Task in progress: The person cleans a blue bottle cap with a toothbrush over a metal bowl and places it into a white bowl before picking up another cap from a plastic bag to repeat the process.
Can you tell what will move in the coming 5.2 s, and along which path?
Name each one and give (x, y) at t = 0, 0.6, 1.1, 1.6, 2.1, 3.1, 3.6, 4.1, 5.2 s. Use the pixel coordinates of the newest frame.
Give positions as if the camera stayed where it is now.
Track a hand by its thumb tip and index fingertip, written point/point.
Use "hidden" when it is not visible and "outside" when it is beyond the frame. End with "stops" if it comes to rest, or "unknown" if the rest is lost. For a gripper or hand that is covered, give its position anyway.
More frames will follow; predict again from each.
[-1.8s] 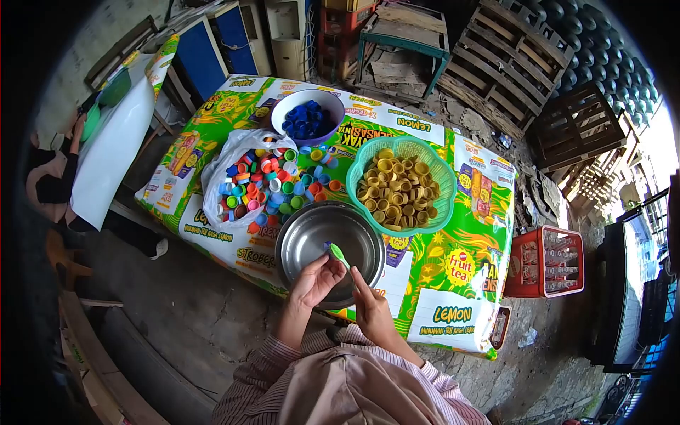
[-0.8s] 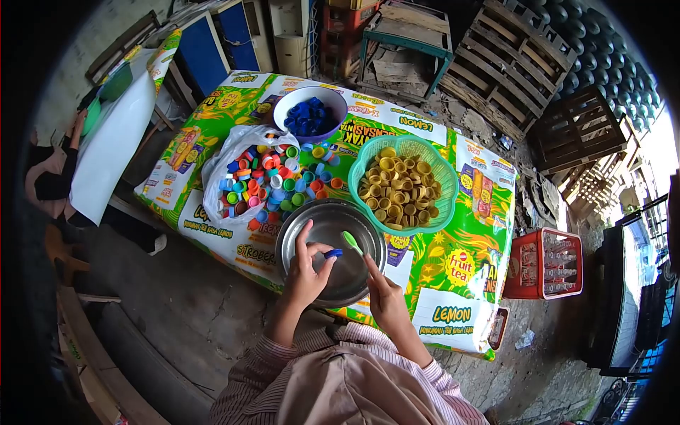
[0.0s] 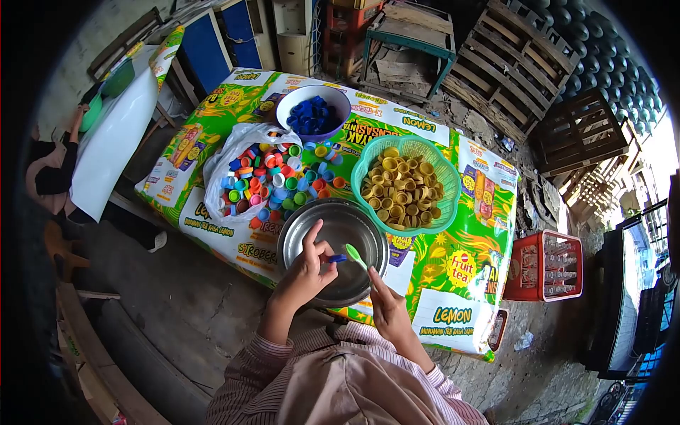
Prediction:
green and white toothbrush: (361, 263) (357, 265) (353, 256) (355, 259) (357, 247) (362, 259) (353, 258) (361, 242) (377, 242)
blue bottle cap: (337, 258) (329, 272) (308, 193) (276, 61) hidden hidden hidden hidden hidden
blue bottle cap: hidden hidden hidden hidden hidden (232, 205) (231, 199) (260, 209) (337, 263)
left hand: (334, 264)/(320, 221) (331, 278)/(335, 268) (308, 202)/(307, 195) (315, 196)/(314, 178) (256, 250)/(247, 262) (238, 208)/(232, 195) (241, 201)/(230, 193) (271, 218)/(261, 202) (336, 273)/(342, 258)
right hand: (370, 294)/(372, 266) (370, 295)/(369, 268) (362, 288)/(363, 262) (364, 292)/(365, 264) (359, 281)/(363, 251) (360, 288)/(368, 261) (352, 285)/(359, 258) (357, 268)/(366, 243) (370, 266)/(381, 244)

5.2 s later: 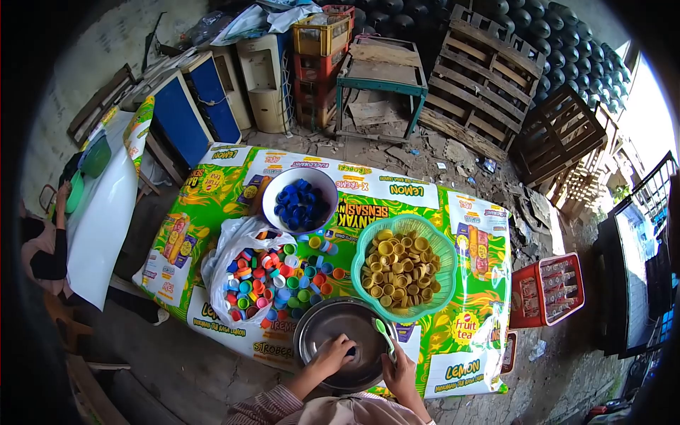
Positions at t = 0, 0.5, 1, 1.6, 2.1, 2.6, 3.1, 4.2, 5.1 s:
green and white toothbrush: (386, 337) (391, 350) (382, 360) (367, 365) (379, 356) (371, 361) (369, 362) (367, 352) (380, 350)
left hand: (351, 359)/(354, 346) (355, 361)/(351, 349) (357, 362)/(349, 345) (358, 366)/(334, 343) (352, 358)/(356, 347) (344, 355)/(351, 346) (349, 349)/(353, 342) (344, 342)/(355, 339) (357, 350)/(352, 336)
right hand: (383, 358)/(390, 338) (391, 373)/(396, 353) (387, 383)/(389, 363) (384, 384)/(377, 368) (391, 381)/(387, 361) (385, 383)/(384, 364) (387, 382)/(381, 365) (382, 374)/(379, 356) (393, 374)/(391, 356)

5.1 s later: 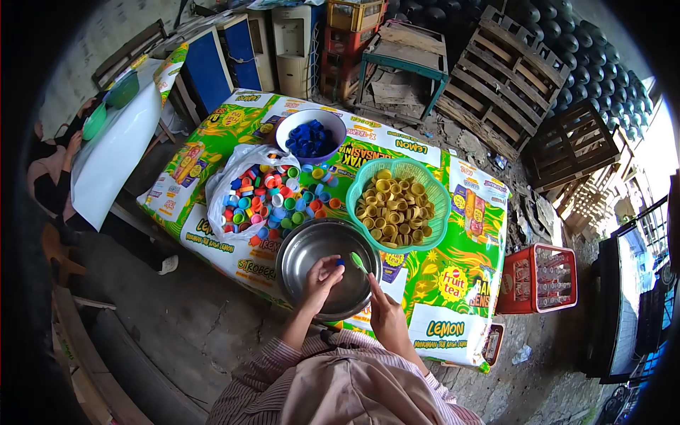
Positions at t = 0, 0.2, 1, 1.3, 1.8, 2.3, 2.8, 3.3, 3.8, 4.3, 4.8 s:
green and white toothbrush: (362, 269) (359, 268) (359, 269) (366, 265) (341, 275) (341, 272) (341, 268) (361, 270) (352, 263) (345, 269) (344, 273)
blue bottle cap: (339, 262) (343, 271) (336, 266) (332, 262) (329, 258) (329, 258) (330, 262) (334, 274) (318, 135) hidden hidden
left hand: (339, 268)/(337, 255) (348, 278)/(325, 242) (333, 270)/(318, 242) (322, 262)/(330, 250) (317, 255)/(333, 248) (316, 256)/(328, 247) (319, 258)/(328, 251) (342, 284)/(341, 267) (323, 141)/(317, 127) (242, 184)/(242, 181) (237, 187)/(232, 181)
right hand: (372, 301)/(372, 276) (369, 299)/(370, 273) (368, 304)/(370, 277) (368, 300)/(373, 271) (357, 304)/(354, 279) (354, 303)/(352, 277) (352, 299)/(351, 273) (369, 303)/(370, 278) (359, 294)/(359, 269) (357, 298)/(354, 273) (355, 301)/(353, 277)

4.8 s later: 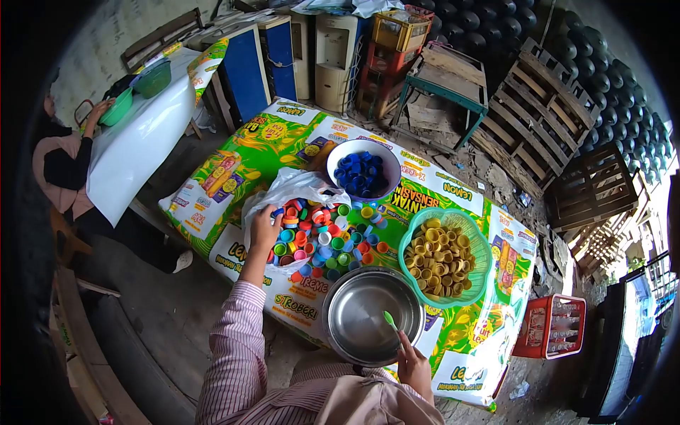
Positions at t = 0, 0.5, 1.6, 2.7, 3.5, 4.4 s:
green and white toothbrush: (393, 326) (396, 329) (406, 332) (395, 323) stops
blue bottle cap: (277, 212) hidden (369, 311) (381, 317) stops
left hand: (280, 217)/(276, 210) (364, 301)/(360, 298) (367, 318)/(375, 294) (378, 322)/(382, 309) (377, 322)/(381, 310) (382, 326)/(375, 299)
right hand: (400, 353)/(402, 332) (403, 356)/(406, 335) (412, 359)/(415, 339) (399, 352)/(401, 332) (401, 355)/(407, 331) (405, 347)/(408, 323)

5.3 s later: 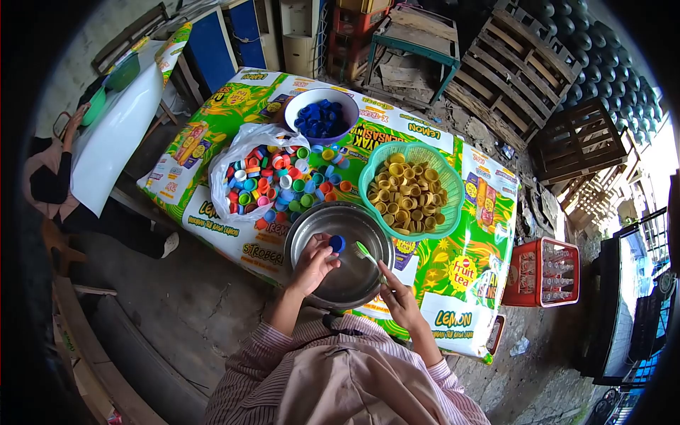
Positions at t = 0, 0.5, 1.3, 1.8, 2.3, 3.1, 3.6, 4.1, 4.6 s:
green and white toothbrush: (370, 257) (366, 255) (373, 244) (377, 249) (375, 243) (359, 249) (357, 246) (358, 244) (363, 242)
blue bottle cap: (336, 243) (340, 242) (352, 251) (339, 248) (351, 250) (349, 252) (343, 251) stops
left hand: (329, 248)/(328, 238) (336, 247)/(337, 235) (348, 252)/(344, 226) (342, 252)/(333, 214) (349, 255)/(336, 217) (348, 257)/(336, 211) (345, 257)/(336, 214) (345, 257)/(338, 223) (341, 257)/(337, 224)
right hand: (380, 288)/(380, 261) (375, 287)/(377, 259) (387, 278)/(385, 249) (392, 278)/(390, 252) (388, 277)/(385, 248) (376, 282)/(371, 253) (371, 279)/(369, 251) stops

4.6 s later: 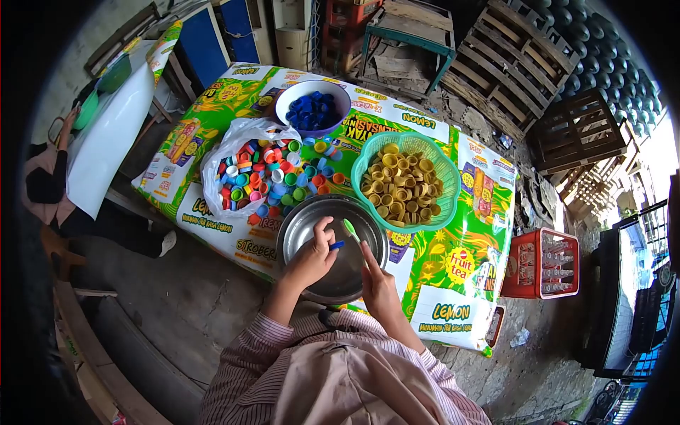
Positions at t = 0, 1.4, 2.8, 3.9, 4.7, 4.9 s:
green and white toothbrush: (355, 236) (356, 242) (355, 255) (371, 251) (356, 263) (355, 265)
blue bottle cap: (336, 245) (336, 246) (332, 246) (332, 244) (330, 120) hidden
left hand: (334, 251)/(328, 217) (339, 253)/(336, 246) (338, 250)/(332, 245) (333, 248)/(330, 240) (326, 129)/(291, 115) (296, 189)/(283, 173)
right hand: (363, 272)/(367, 243) (364, 280)/(368, 248) (363, 291)/(367, 260) (377, 285)/(382, 258) (367, 293)/(366, 266) (366, 295)/(364, 269)

